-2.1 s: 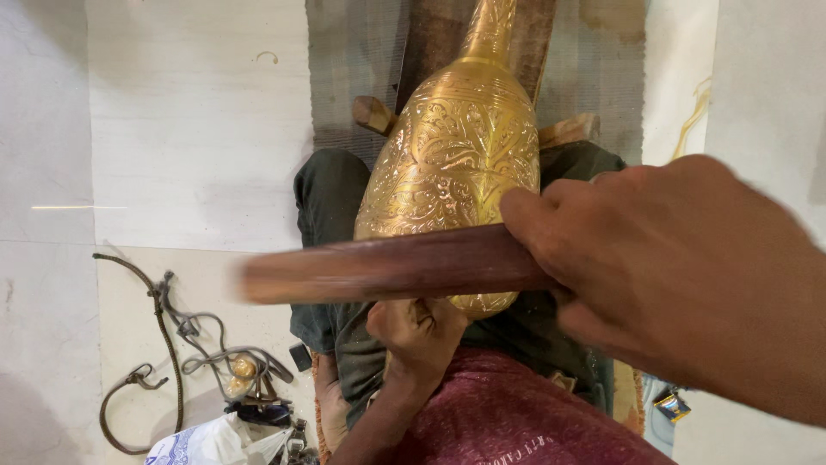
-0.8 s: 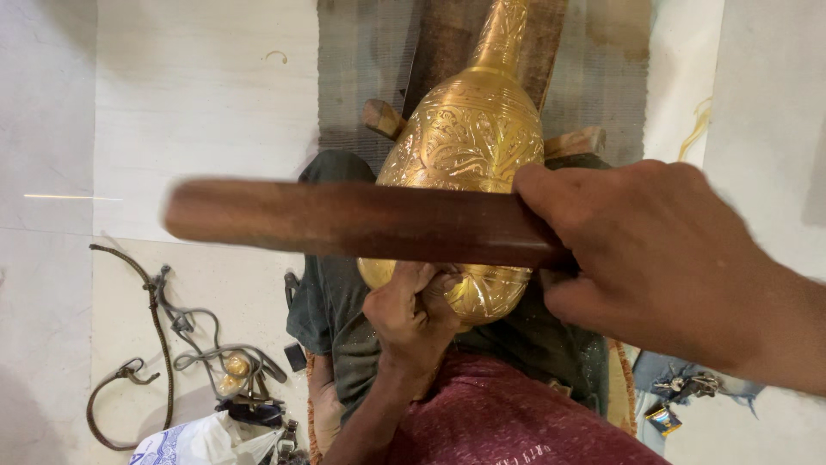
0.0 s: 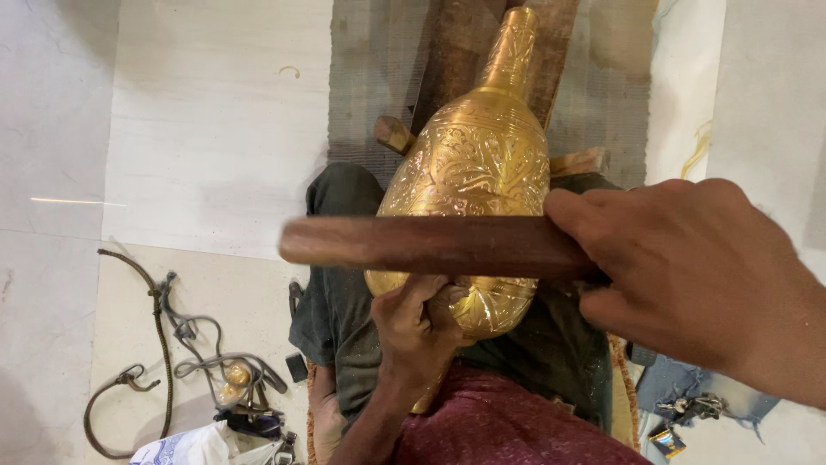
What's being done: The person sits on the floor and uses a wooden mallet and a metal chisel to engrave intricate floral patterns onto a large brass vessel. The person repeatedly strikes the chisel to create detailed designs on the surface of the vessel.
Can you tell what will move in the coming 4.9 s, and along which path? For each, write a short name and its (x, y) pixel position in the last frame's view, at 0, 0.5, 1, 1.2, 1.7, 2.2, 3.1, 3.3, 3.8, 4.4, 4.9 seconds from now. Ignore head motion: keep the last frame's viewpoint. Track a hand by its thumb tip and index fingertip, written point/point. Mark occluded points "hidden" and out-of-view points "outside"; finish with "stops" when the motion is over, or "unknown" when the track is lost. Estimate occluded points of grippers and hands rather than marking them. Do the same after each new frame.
long dark wooden mallet: (449, 245) (430, 188) (463, 236) (460, 208) (475, 230) (481, 229) (478, 233) (493, 146) (484, 185) (483, 208) (485, 234)
small metal chisel: (439, 296) (452, 265) (456, 277) (460, 265) (464, 272) (466, 272) (464, 277) (469, 264) (469, 265) (470, 270) (466, 279)
left hand: (442, 284)/(457, 265) (440, 283)/(455, 253) (439, 285)/(457, 260) (444, 285)/(452, 252) (451, 288)/(461, 256) (447, 284)/(465, 250) (444, 285)/(457, 260) (445, 294)/(455, 262) (445, 288)/(452, 261) (447, 285)/(459, 256) (447, 295)/(456, 264)
right hand: (592, 287)/(584, 239) (598, 283)/(599, 247) (609, 296)/(609, 255) (587, 288)/(599, 246) (615, 296)/(608, 251) (624, 298)/(609, 250) (624, 296)/(611, 254) (601, 275)/(595, 226) (611, 284)/(614, 238) (626, 296)/(609, 244) (612, 295)/(599, 247)

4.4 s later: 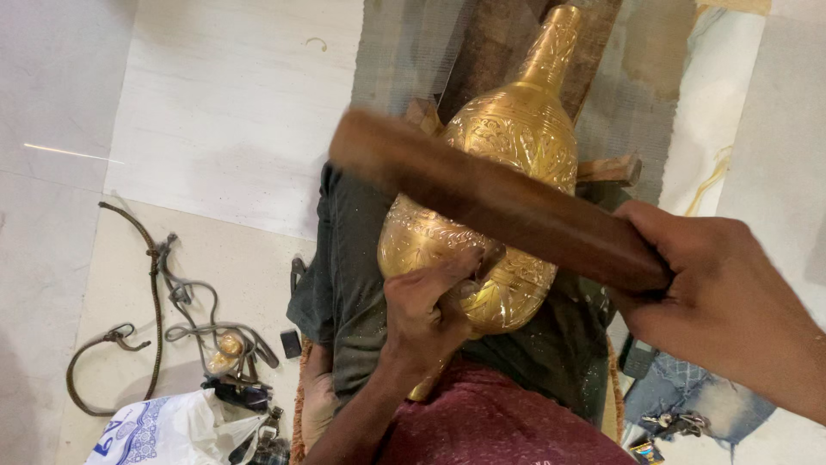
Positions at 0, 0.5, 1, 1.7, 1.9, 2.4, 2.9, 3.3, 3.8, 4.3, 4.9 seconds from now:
long dark wooden mallet: (503, 204) (503, 230) (506, 214) (533, 196) (576, 191) (496, 264) (387, 274) (457, 287) (434, 280) (383, 291) (449, 294)
small metal chisel: (485, 265) (479, 274) (481, 267) (438, 249) (445, 261) (431, 288) (429, 307) (427, 322) (426, 323) hidden hidden
left hand: (459, 277)/(476, 249) (458, 287)/(472, 257) (458, 275)/(471, 250) (451, 280)/(449, 247) (459, 291)/(452, 253) (441, 307)/(430, 267) (445, 314)/(440, 313) (439, 318)/(433, 298) (437, 319)/(432, 298) (443, 313)/(441, 324) (433, 313)/(438, 315)
right hand: (637, 307)/(626, 255) (624, 305)/(617, 256) (631, 303)/(624, 256) (581, 300)/(594, 269) (555, 321)/(565, 296) (603, 362)/(593, 278) (604, 352)/(581, 282) (629, 352)/(611, 290) (609, 358)/(599, 291) (560, 351)/(575, 295) (579, 350)/(587, 284)

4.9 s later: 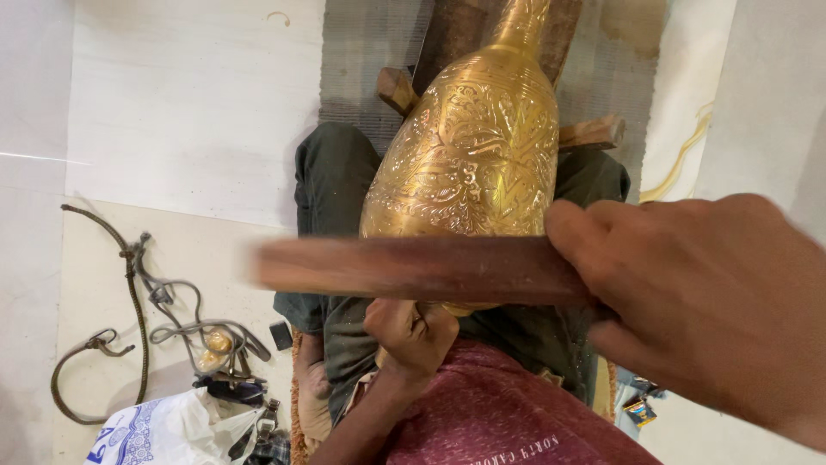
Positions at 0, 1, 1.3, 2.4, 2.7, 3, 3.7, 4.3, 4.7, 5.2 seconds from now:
long dark wooden mallet: (436, 270) (528, 185) (587, 145) (472, 221) (431, 146) (478, 229) (451, 142) (503, 169) (532, 169) (536, 217)
small metal chisel: hidden (399, 247) (433, 242) (448, 259) (444, 249) (449, 262) (459, 241) (470, 243) (477, 243) (475, 251)
left hand: (423, 292)/(428, 294) (427, 266)/(420, 250) (443, 256)/(431, 228) (434, 261)/(442, 244) (436, 273)/(437, 235) (434, 267)/(444, 236) (432, 272)/(444, 228) (441, 257)/(451, 228) (444, 263)/(456, 229) (458, 269)/(467, 238)
right hand: (572, 316)/(577, 247) (589, 311)/(595, 269) (591, 299)/(600, 256) (638, 306)/(606, 238) (559, 275)/(556, 204) (584, 282)/(583, 225) (620, 285)/(613, 232) (636, 288)/(626, 238) (632, 295)/(632, 243) (660, 309)/(650, 254)

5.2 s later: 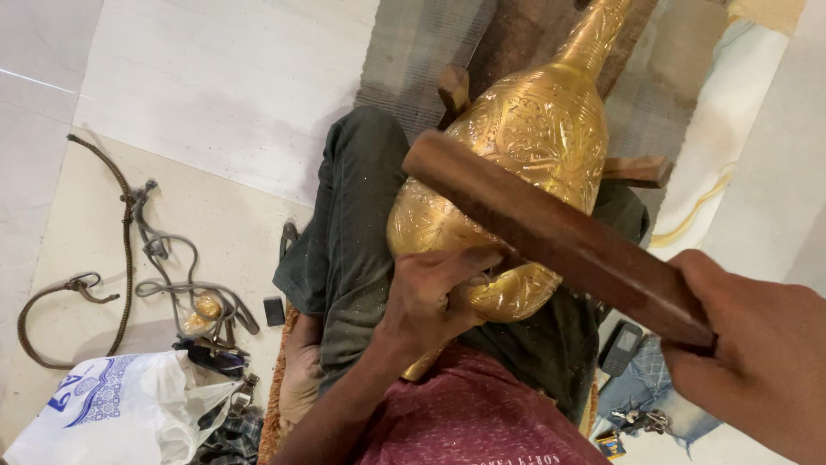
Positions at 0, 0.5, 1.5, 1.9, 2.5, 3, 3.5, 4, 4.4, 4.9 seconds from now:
long dark wooden mallet: (561, 243) (590, 236) (570, 241) (572, 237) (578, 251) (605, 265) (638, 282) (594, 272) (554, 266) (549, 275)
small metal chisel: (501, 266) (514, 261) (507, 268) (508, 267) (502, 270) (505, 274) (507, 271) (483, 278) hidden hidden
left hand: (478, 280)/(498, 252) (470, 279)/(503, 244) (474, 280)/(505, 248) (468, 271)/(504, 252) (470, 271)/(504, 254) (467, 273)/(503, 256) (458, 272)/(493, 256) (457, 276)/(484, 265) (454, 282)/(480, 275) (453, 281)/(475, 282)
right hand: (669, 355)/(667, 300) (670, 351)/(678, 303) (632, 331)/(642, 283) (656, 339)/(669, 291) (669, 359)/(673, 304) (680, 358)/(695, 311) (710, 378)/(707, 325) (697, 366)/(690, 308) (691, 356)/(682, 294) (696, 359)/(676, 291)

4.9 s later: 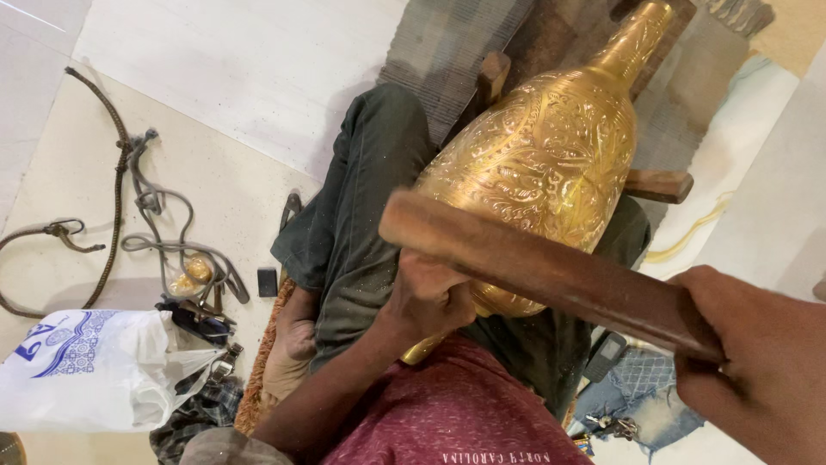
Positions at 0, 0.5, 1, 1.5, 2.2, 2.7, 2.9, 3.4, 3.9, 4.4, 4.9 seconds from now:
long dark wooden mallet: (555, 276) (547, 264) (534, 260) (536, 254) (530, 266) (665, 265) (649, 308) (661, 267) (698, 326) (670, 338) (714, 422)
small metal chisel: hidden hidden hidden hidden hidden (367, 178) (337, 193) (424, 166) (517, 239) (528, 298) (521, 302)
left hand: (462, 271)/(485, 274) (457, 271)/(485, 272) (454, 277)/(487, 270) (453, 276)/(482, 275) (457, 266)/(473, 269) (385, 201)/(377, 175) (349, 215)/(334, 190) (427, 205)/(430, 167) (482, 259)/(528, 223) (498, 290)/(532, 292) (496, 300)/(514, 295)
right hand: (689, 371)/(677, 305) (668, 356)/(664, 293) (665, 362)/(661, 306) (643, 344)/(645, 283) (646, 357)/(647, 302) (566, 323)/(588, 314) (554, 346)/(572, 342) (573, 311)/(582, 308) (590, 336)/(598, 342) (621, 361)/(643, 351) (717, 417)/(722, 393)

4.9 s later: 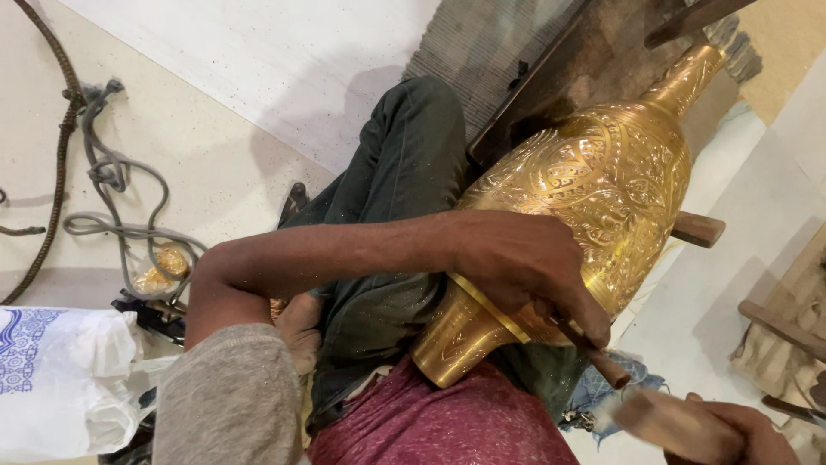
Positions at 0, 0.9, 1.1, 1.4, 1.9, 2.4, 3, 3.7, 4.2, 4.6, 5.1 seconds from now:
long dark wooden mallet: (678, 429) (686, 443) (667, 423) outside (658, 445) outside outside (664, 417) (682, 410) (695, 407) (641, 392)
small metal chisel: (592, 353) (583, 357) (579, 358) (575, 362) (573, 358) (574, 349) (572, 342) (571, 326) (561, 315) (558, 310) (568, 318)
left hand: (561, 346)/(587, 345) (539, 325)/(578, 339) (544, 330)/(572, 344) (538, 337)/(574, 344) (535, 330)/(574, 342) (544, 337)/(571, 336) (538, 333)/(570, 334) (513, 304)/(581, 306) (509, 307)/(567, 302) (516, 305)/(573, 295) (523, 311)/(577, 307)
right hand: (681, 425)/(686, 404) (673, 406)/(688, 414) (644, 420)/(674, 406) (661, 412)/(669, 434) (630, 436)/(672, 422) (674, 447)/(687, 464) (654, 437)/(676, 426) (650, 420)/(669, 406) (664, 413)/(685, 384) (672, 406)/(695, 378) (656, 416)/(680, 396)

